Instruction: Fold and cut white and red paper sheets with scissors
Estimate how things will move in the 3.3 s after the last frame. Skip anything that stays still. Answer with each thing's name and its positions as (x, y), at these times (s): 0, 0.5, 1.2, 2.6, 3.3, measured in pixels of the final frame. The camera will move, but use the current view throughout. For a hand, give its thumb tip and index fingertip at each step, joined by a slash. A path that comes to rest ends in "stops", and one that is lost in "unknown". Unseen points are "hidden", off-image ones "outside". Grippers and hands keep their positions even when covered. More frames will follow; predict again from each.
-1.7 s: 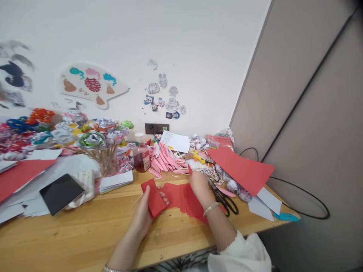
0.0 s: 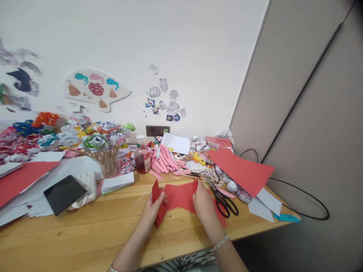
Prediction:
stack of red paper pieces: (158, 202) (159, 203) (151, 198) (174, 204) (172, 205)
small bunch of red paper pieces: (195, 188) (173, 192) hidden hidden hidden
left hand: (165, 192)/(162, 188) (163, 190)/(165, 190) (160, 191)/(154, 186) (169, 203)/(168, 189) (166, 194)/(164, 190)
right hand: (199, 192)/(198, 182) (180, 197)/(176, 178) (188, 202)/(190, 194) (183, 206)/(183, 204) (183, 202)/(178, 202)

